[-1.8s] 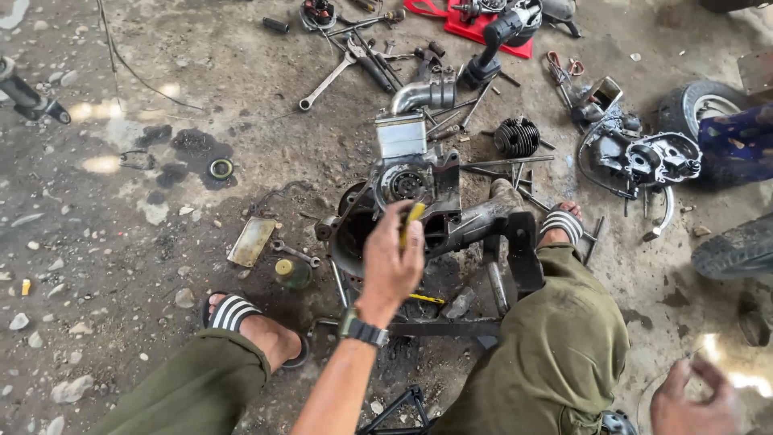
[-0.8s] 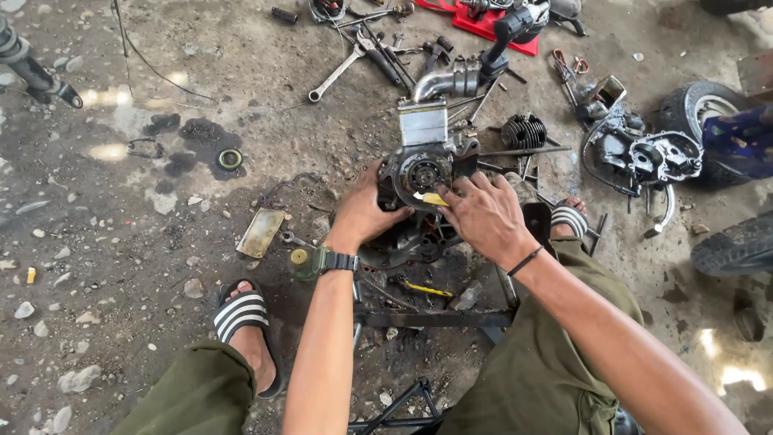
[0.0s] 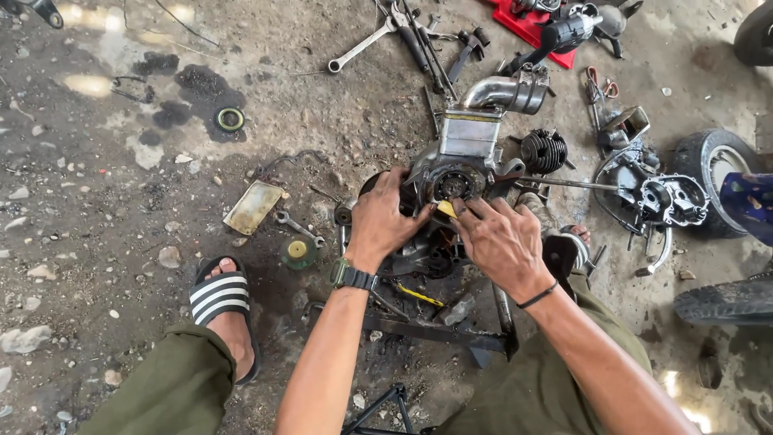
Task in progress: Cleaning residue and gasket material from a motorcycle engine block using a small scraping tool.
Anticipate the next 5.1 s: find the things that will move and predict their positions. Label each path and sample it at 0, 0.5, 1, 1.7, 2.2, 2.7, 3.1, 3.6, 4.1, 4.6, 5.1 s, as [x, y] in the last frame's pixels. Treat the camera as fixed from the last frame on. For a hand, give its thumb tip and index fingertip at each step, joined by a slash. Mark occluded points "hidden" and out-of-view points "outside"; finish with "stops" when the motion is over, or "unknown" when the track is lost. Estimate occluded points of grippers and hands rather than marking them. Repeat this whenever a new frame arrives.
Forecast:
right hand: [459, 223]/[466, 220] [458, 222]/[456, 212] [456, 217]/[455, 206] [456, 220]/[454, 210] [455, 220]/[455, 212] stops

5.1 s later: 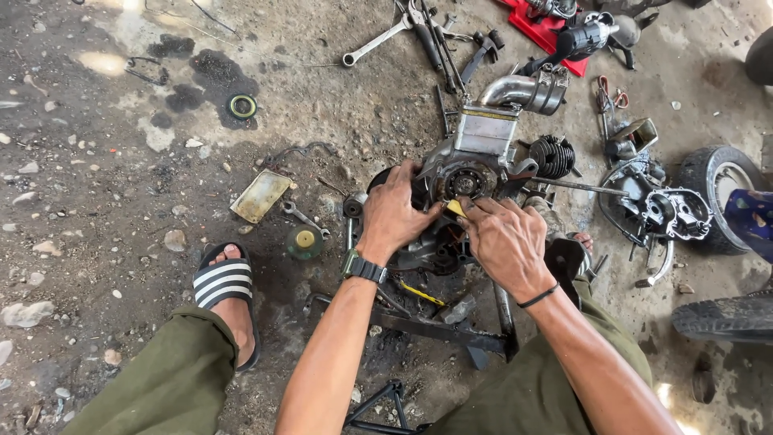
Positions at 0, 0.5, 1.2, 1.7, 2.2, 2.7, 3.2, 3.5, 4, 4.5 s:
right hand: [466, 221]/[465, 213] [477, 222]/[481, 213] [464, 214]/[463, 201] [461, 213]/[465, 205] [461, 214]/[465, 208] [462, 218]/[465, 212] [463, 215]/[467, 211] [463, 218]/[465, 213] [459, 207]/[461, 201] [462, 217]/[466, 212]

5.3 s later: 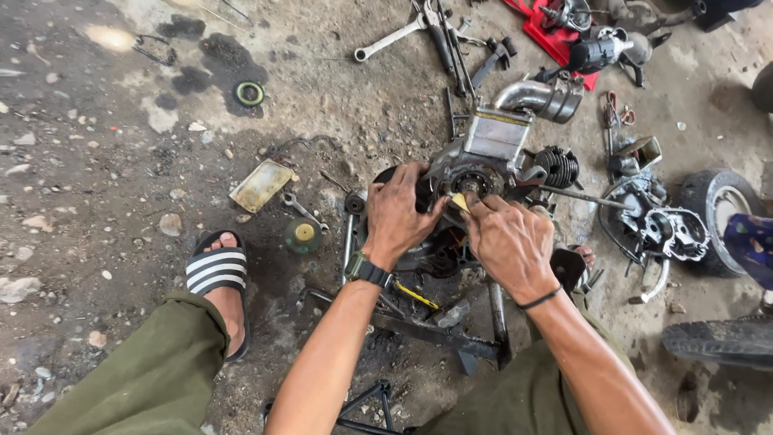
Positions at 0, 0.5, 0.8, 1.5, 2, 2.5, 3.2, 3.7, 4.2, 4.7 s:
right hand: [470, 215]/[471, 212] [466, 203]/[466, 195] [471, 213]/[471, 204] [469, 209]/[467, 197] [468, 211]/[468, 204] [470, 218]/[468, 206] [468, 216]/[466, 201] [468, 215]/[466, 201] [467, 209]/[464, 201] [466, 208]/[468, 207]

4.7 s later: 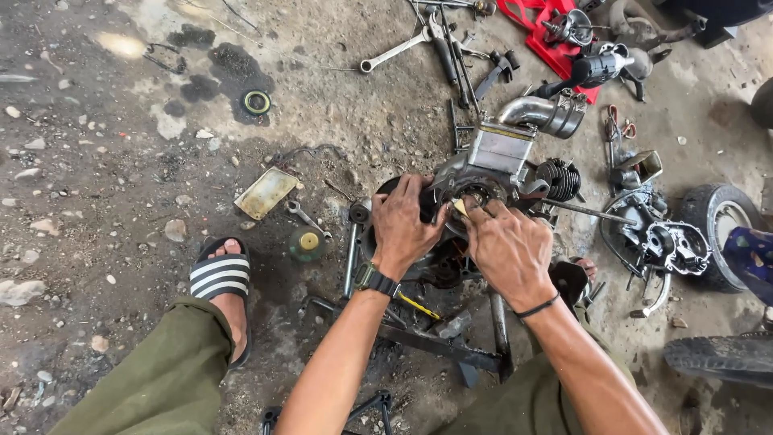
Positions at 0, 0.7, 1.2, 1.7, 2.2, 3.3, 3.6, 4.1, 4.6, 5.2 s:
right hand: [470, 216]/[472, 215] [474, 220]/[469, 210] [473, 227]/[474, 221] [476, 222]/[475, 216] [476, 227]/[478, 224] [478, 228]/[477, 223] [481, 229]/[477, 222] [478, 220]/[475, 217] [479, 219]/[480, 223] [478, 226]/[478, 226]

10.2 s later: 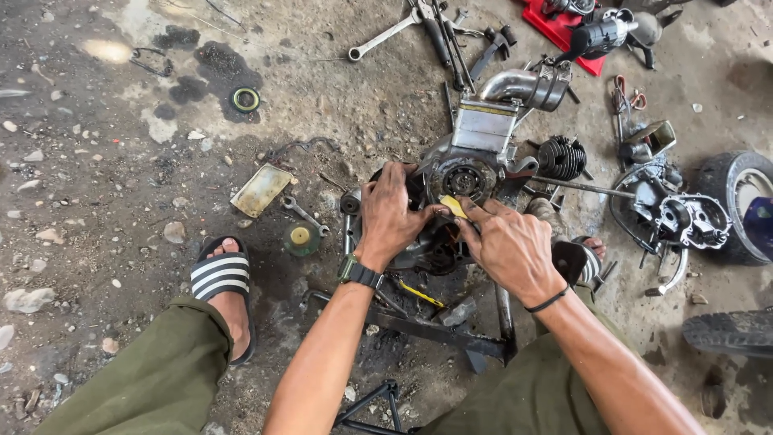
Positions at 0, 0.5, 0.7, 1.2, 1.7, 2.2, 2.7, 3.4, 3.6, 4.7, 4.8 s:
right hand: [466, 220]/[466, 207] [463, 218]/[464, 204] [466, 217]/[467, 199] [467, 221]/[470, 215] [467, 222]/[475, 219] [469, 216]/[473, 217] [466, 218]/[472, 215] [464, 221]/[467, 211] stops

